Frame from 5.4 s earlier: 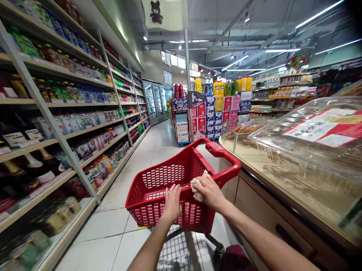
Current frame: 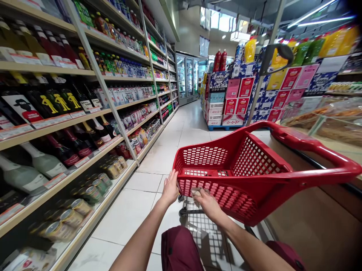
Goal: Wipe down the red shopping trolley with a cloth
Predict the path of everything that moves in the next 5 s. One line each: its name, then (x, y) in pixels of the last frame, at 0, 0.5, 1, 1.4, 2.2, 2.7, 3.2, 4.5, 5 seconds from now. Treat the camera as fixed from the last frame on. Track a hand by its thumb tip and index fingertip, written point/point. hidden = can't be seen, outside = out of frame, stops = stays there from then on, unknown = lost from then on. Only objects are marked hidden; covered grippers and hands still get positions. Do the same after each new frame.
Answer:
red shopping trolley: (240, 173) (237, 168) (233, 170) (232, 169) (231, 167) (231, 168) (231, 167) (232, 165) (230, 164)
white cloth: (196, 195) (220, 183) (227, 169) (279, 157) (288, 157) (311, 153) (303, 151) (289, 152) (304, 149)
left hand: (174, 187)/(177, 172) (194, 188)/(199, 170) (204, 185)/(209, 169) (215, 184)/(219, 168) (216, 184)/(219, 167) (217, 186)/(219, 168) (216, 186)/(219, 168) (219, 185)/(219, 167) (220, 185)/(220, 167)
right hand: (196, 193)/(193, 193) (224, 191)/(217, 187) (233, 171)/(228, 168) (279, 167)/(276, 155) (297, 162)/(285, 156) (305, 162)/(289, 154) (312, 166)/(304, 152) (289, 166)/(280, 158) unknown

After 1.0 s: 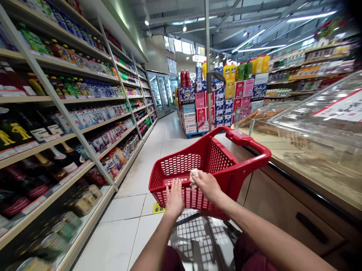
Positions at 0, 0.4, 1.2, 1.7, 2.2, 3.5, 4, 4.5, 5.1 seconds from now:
white cloth: (194, 177) (228, 159) (234, 158) (247, 152) (242, 151) (235, 153) (242, 150) (250, 146) (225, 186)
left hand: (178, 198)/(182, 180) (187, 194)/(190, 177) (188, 194)/(190, 176) (189, 195)/(191, 177) (189, 196)/(190, 177) (191, 194)/(190, 176) stops
right hand: (199, 178)/(196, 175) (230, 167)/(227, 157) (240, 161)/(232, 157) (245, 160)/(235, 155) (250, 162)/(243, 152) (237, 164)/(230, 159) unknown

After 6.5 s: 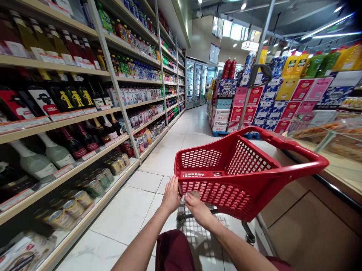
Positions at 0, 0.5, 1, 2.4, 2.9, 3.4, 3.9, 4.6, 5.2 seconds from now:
red shopping trolley: (233, 175) (228, 168) (223, 165) (226, 166) (225, 166) (225, 166) (226, 165) (232, 166) (236, 168)
white cloth: (192, 196) (244, 161) (252, 154) (216, 172) (227, 167) (230, 164) (294, 144) (255, 160) (226, 179)
left hand: (175, 196)/(178, 177) (189, 189)/(190, 173) (198, 191)/(200, 172) (202, 197)/(202, 176) (201, 197)/(201, 176) (199, 196)/(200, 176) (199, 194)/(201, 175) (209, 202)/(210, 179) (215, 212)/(215, 188)
right hand: (188, 199)/(181, 194) (236, 166)/(229, 161) (247, 161)/(238, 159) (220, 172)/(215, 168) (236, 174)/(228, 168) (235, 170)/(227, 166) (283, 155)/(274, 147) (247, 173)/(240, 164) (235, 188)/(226, 179)

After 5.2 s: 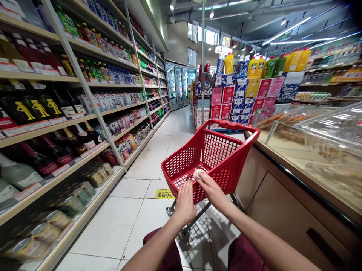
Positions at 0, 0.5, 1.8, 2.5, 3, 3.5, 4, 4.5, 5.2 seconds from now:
red shopping trolley: (207, 163) (211, 164) (205, 165) (201, 165) (201, 167) (198, 163) (199, 168) (198, 163) (199, 164)
white cloth: (199, 174) (212, 173) (198, 196) (218, 194) (222, 209) (203, 189) (194, 211) (196, 184) (216, 184)
left hand: (191, 206)/(191, 183) (190, 202)/(190, 188) (186, 198)/(192, 185) (188, 196)/(194, 186) (190, 202)/(196, 187) (184, 202)/(189, 184) (180, 203)/(186, 184) (180, 199)/(186, 182) (186, 205)/(192, 187)
right hand: (206, 181)/(199, 174) (215, 187)/(207, 177) (204, 209)/(194, 199) (223, 210)/(215, 200) (228, 214)/(216, 204) (210, 209)/(201, 199) (196, 212)/(186, 205) (200, 203)/(191, 193) (217, 193)/(212, 182)

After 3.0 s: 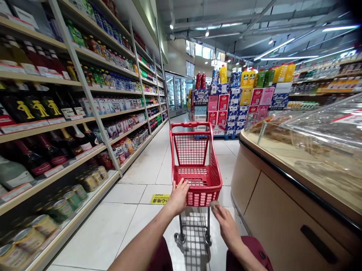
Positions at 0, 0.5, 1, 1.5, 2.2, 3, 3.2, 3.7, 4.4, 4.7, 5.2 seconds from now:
white cloth: (215, 205) (196, 185) (187, 208) (190, 179) (208, 179) (196, 183) (221, 179) (199, 184) (204, 184) (206, 184) (198, 184)
left hand: (183, 199)/(190, 184) (177, 198)/(183, 181) (173, 200)/(180, 181) (173, 196)/(180, 179) (179, 201)/(186, 184) (181, 203)/(188, 184) (184, 204)/(190, 185) (182, 205)/(188, 185) stops
right hand: (221, 211)/(209, 200) (203, 204)/(194, 194) (189, 209)/(179, 202) (193, 198)/(184, 188) (210, 188)/(205, 178) (204, 194)/(199, 182) (212, 191)/(209, 179) (209, 196)/(202, 184) (212, 197)/(205, 184) (211, 196)/(205, 183) (206, 197)/(199, 186)

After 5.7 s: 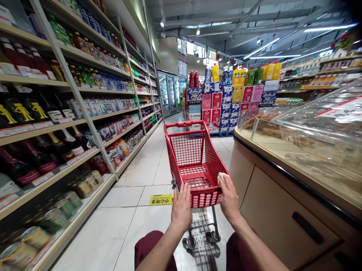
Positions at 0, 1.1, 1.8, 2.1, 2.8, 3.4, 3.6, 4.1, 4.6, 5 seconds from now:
red shopping trolley: (195, 163) (193, 162) (194, 162) (195, 163) (196, 170) (192, 179) stops
white cloth: (222, 178) (182, 190) (203, 194) (204, 193) (218, 205) (178, 172) (196, 187) (162, 166) (164, 171) (163, 166)
left hand: (184, 207)/(189, 187) (182, 189)/(186, 183) (199, 189)/(202, 187) (199, 189)/(200, 191) (212, 193)/(216, 197) (184, 175)/(186, 175) (190, 182)/(193, 183) (163, 168)/(168, 167) (163, 172)/(169, 169) (168, 168)/(172, 167)
right hand: (218, 190)/(213, 177) (215, 192)/(214, 180) (215, 194)/(213, 183) (211, 193)/(210, 185) (239, 184)/(235, 179) (228, 192)/(226, 194) (215, 195)/(212, 188) (222, 190)/(219, 186) stops

